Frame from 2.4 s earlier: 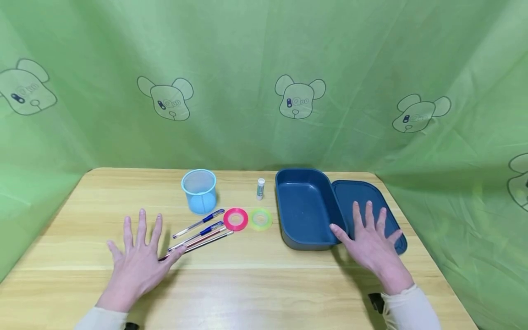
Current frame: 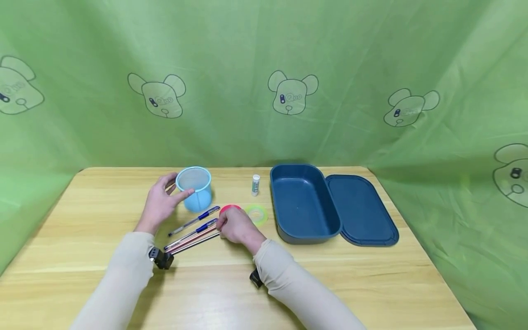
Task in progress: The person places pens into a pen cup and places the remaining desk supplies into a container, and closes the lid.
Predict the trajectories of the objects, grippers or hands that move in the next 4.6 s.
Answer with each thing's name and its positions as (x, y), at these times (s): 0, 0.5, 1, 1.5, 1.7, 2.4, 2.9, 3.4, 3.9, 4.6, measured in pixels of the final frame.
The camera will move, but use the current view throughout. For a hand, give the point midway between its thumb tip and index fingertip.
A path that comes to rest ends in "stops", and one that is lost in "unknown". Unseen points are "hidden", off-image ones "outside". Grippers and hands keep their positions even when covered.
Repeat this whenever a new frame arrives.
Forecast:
dark blue pencil: (191, 246) (193, 246) (192, 243) (192, 238) (195, 232) (221, 209) (222, 187) (226, 168) (224, 158) (212, 169)
right hand: (233, 230) (236, 233) (236, 235) (239, 224) (240, 216) (249, 183) (254, 161) (258, 143) (257, 136) (244, 145)

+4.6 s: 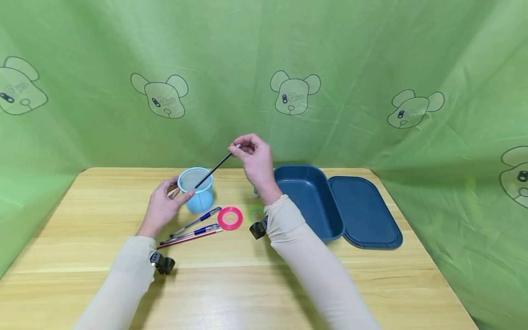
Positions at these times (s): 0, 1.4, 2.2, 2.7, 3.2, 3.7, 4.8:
dark blue pencil: (214, 170) (206, 182) stops
right hand: (246, 146) (237, 164) (230, 215) (228, 227) (227, 231) (229, 235) (230, 219)

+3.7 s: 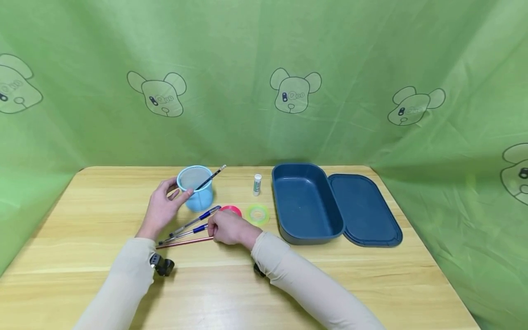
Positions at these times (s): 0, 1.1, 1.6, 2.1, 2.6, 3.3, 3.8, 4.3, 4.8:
red pencil: (187, 242) (187, 235) (202, 223) (213, 204) (221, 186) (232, 168) (228, 164) (218, 172) (209, 181)
right hand: (229, 235) (230, 219) (232, 201) (240, 184) (250, 167) (264, 148) (262, 146) (249, 156) (239, 166)

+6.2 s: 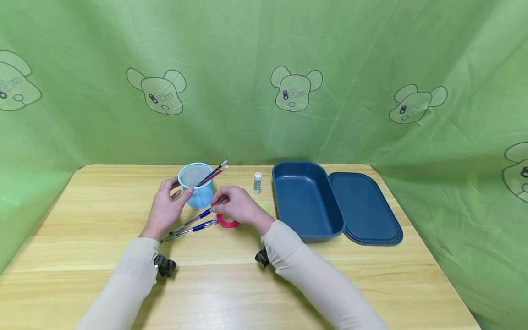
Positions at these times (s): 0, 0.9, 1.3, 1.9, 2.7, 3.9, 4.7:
blue-capped clear pen: (189, 231) (189, 232) (189, 234) (189, 232) (199, 218) (213, 192) (224, 166)
right hand: (226, 205) (221, 223) (221, 227) (219, 227) (221, 209) (240, 176) (253, 154)

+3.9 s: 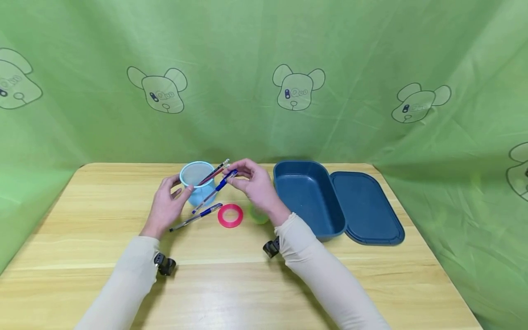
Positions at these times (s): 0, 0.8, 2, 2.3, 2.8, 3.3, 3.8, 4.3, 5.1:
blue-capped clear pen: (214, 192) (225, 166) (211, 177) (210, 178) (204, 181) stops
right hand: (241, 175) (254, 153) (237, 163) (236, 165) (236, 167) (246, 165) (233, 198) (228, 204) (226, 210)

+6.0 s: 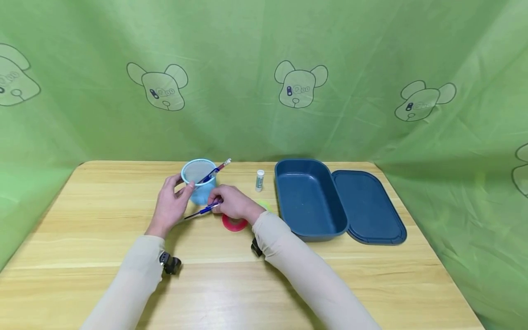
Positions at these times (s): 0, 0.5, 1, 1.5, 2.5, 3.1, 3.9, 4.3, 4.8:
blue-capped clear pen: (205, 210) (210, 200) (214, 192) (220, 178) (215, 163) (209, 169) (204, 178) stops
left hand: (204, 177) (204, 177) (204, 177) (203, 177) (204, 178) (204, 177) (204, 177) (204, 178) (200, 191)
right hand: (225, 207) (229, 190) (233, 180) (241, 165) (241, 149) (230, 156) (227, 161) (228, 161) (255, 161)

